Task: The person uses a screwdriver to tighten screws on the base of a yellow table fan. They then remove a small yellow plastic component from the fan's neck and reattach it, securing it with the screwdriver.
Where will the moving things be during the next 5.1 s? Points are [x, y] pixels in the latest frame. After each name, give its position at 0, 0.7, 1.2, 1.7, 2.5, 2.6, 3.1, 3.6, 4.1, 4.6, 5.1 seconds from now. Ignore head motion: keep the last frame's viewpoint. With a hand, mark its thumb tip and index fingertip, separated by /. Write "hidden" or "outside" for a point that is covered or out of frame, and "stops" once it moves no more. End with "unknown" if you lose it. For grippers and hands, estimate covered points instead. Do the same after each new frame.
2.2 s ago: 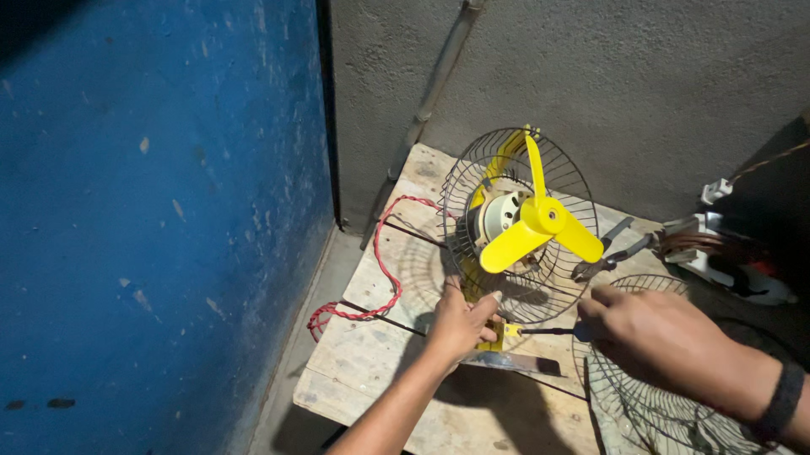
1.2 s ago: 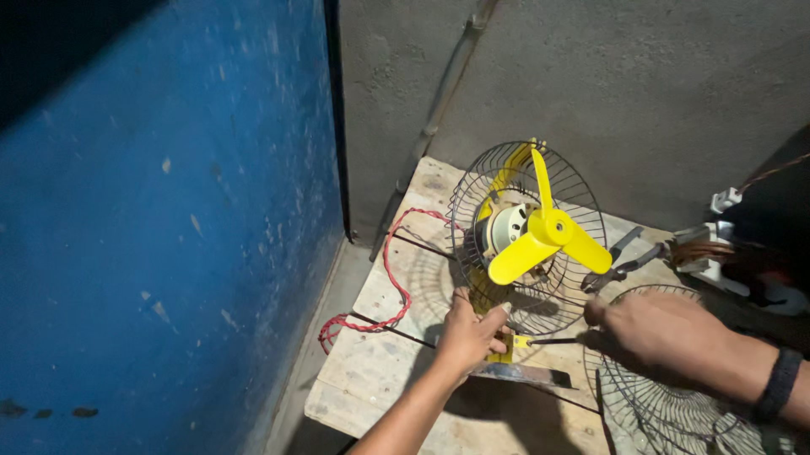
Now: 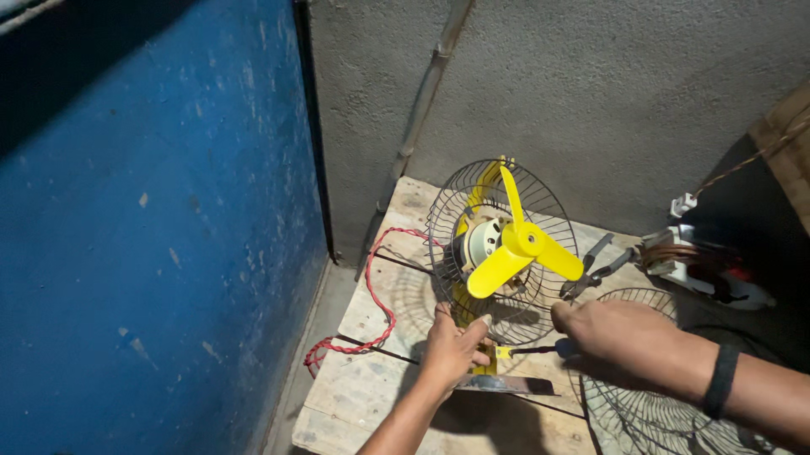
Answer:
blue-handled screwdriver: [563, 348] [568, 341] [564, 347] [550, 350] [576, 355] [571, 354] [566, 356] [561, 360] [563, 354] [574, 360] [570, 348]
right hand: [574, 337]/[572, 322] [604, 346]/[600, 336] [595, 354]/[572, 342] [588, 368]/[607, 360] [601, 367]/[584, 344] [603, 356]/[566, 334] [602, 359]/[562, 340] [592, 372]/[558, 346] [589, 361]/[583, 347] [589, 355]/[579, 352] [590, 350]/[570, 336]

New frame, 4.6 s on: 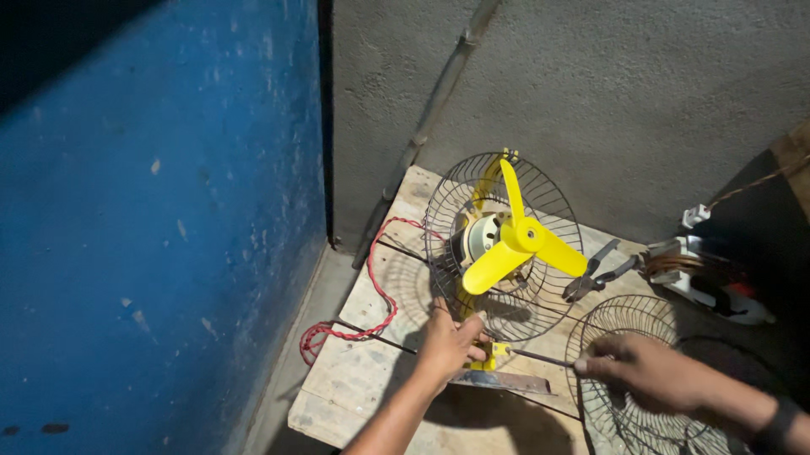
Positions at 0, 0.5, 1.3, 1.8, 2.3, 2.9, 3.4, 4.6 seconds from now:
blue-handled screwdriver: [571, 365] [569, 353] [564, 355] [564, 349] [562, 349] [564, 353] [566, 354] [573, 345]
right hand: [587, 362]/[576, 358] [590, 357]/[569, 341] [599, 352]/[561, 336] [602, 353]/[569, 327] [602, 347]/[564, 316] [594, 357]/[567, 332] [579, 347]/[585, 355] [628, 356]/[585, 333]

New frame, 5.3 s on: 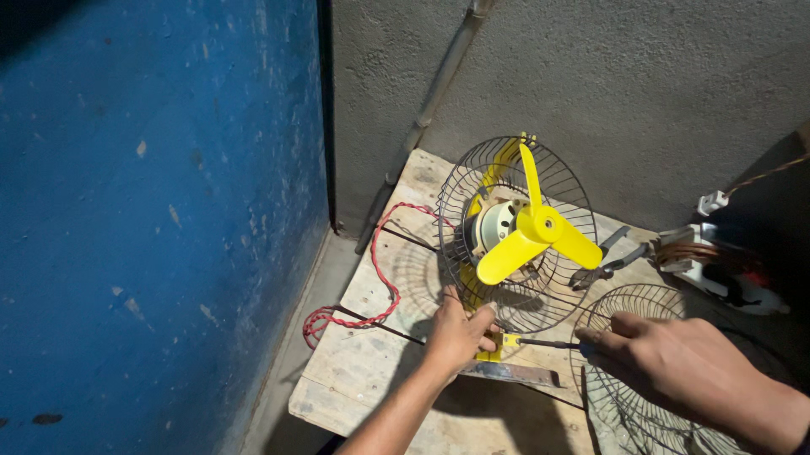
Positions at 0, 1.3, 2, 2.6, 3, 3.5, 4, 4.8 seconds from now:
blue-handled screwdriver: [581, 346] [584, 360] [576, 337] [570, 330] [573, 327] [570, 327] [554, 337] [579, 383]
right hand: [645, 351]/[578, 319] [595, 358]/[590, 353] [617, 337]/[565, 330] [614, 356]/[610, 336] [613, 349]/[598, 337] [621, 353]/[621, 338] [596, 379]/[570, 329] [587, 375]/[592, 392]

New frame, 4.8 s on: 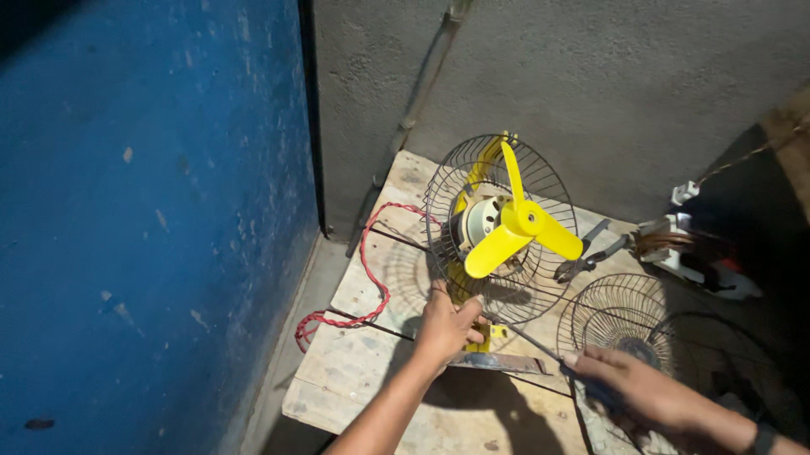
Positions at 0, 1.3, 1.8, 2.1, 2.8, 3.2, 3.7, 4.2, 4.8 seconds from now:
blue-handled screwdriver: [566, 367] [560, 322] [558, 321] [557, 319] [557, 319] [543, 323] [557, 324] [568, 372] [565, 338]
right hand: [573, 358]/[579, 374] [596, 342]/[572, 330] [592, 347]/[581, 336] [597, 349]/[588, 327] [591, 354]/[569, 299] [584, 370]/[556, 313] [586, 326]/[577, 315] [589, 368]/[576, 394] [603, 351]/[562, 324]

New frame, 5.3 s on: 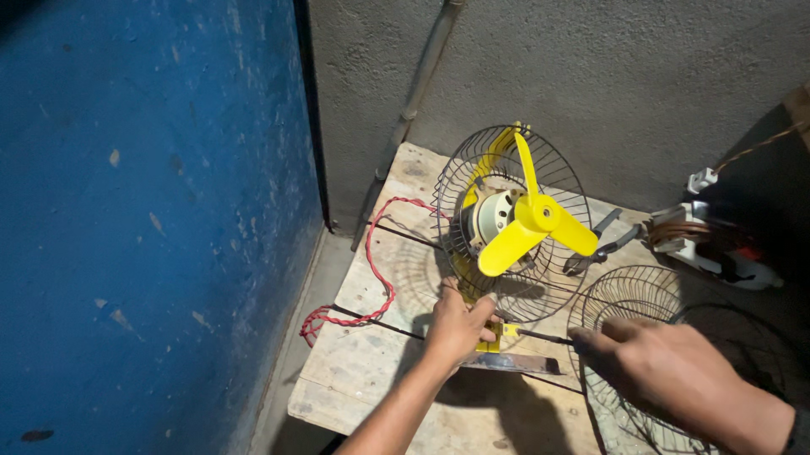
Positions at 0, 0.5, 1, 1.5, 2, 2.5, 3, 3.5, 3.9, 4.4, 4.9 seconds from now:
blue-handled screwdriver: [575, 343] [567, 338] [571, 352] [581, 328] [556, 328] [557, 325] [552, 325] [541, 324] [561, 349] [566, 333] [554, 325]
right hand: [609, 359]/[576, 324] [623, 374]/[589, 334] [594, 350]/[599, 378] [630, 353]/[597, 319] [591, 333]/[544, 316] [595, 340]/[562, 323] [593, 339]/[555, 330] [579, 342]/[598, 336] [573, 336]/[575, 358] [592, 338]/[568, 319] [580, 339]/[562, 323]

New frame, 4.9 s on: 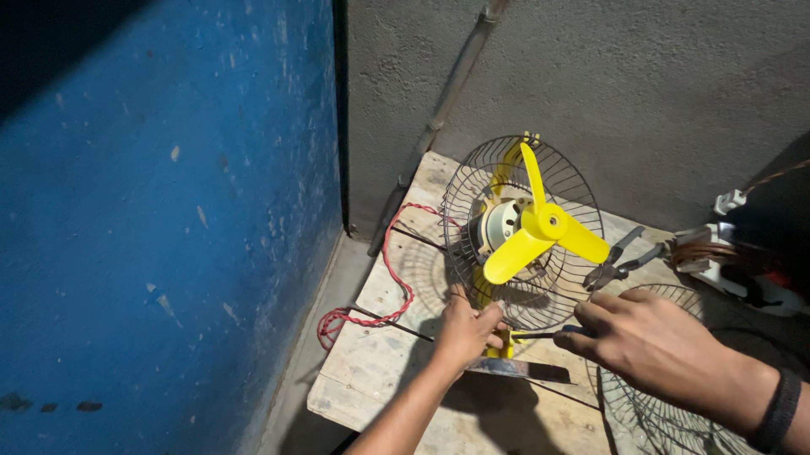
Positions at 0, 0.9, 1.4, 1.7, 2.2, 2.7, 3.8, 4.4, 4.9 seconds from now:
yellow table fan: [523, 239] [520, 243] [518, 240] [509, 238] [499, 243] [481, 265] [507, 296] [512, 303] [502, 298]
blue-handled screwdriver: [567, 332] [539, 363] [525, 378] [535, 403] stops
left hand: [498, 305]/[480, 287] [495, 310]/[481, 294] [491, 316]/[472, 286] [490, 305]/[467, 283] [457, 276]/[438, 262] [405, 251]/[417, 244] [474, 207]/[476, 194] [623, 426]/[648, 343] [606, 397]/[619, 328]
right hand: [591, 350]/[574, 334] [640, 375]/[641, 368] [553, 398]/[560, 383] [641, 254]/[619, 252] [519, 133]/[488, 145] [572, 212]/[565, 216] [647, 367]/[618, 349] [622, 388]/[588, 365] [628, 365]/[598, 358]

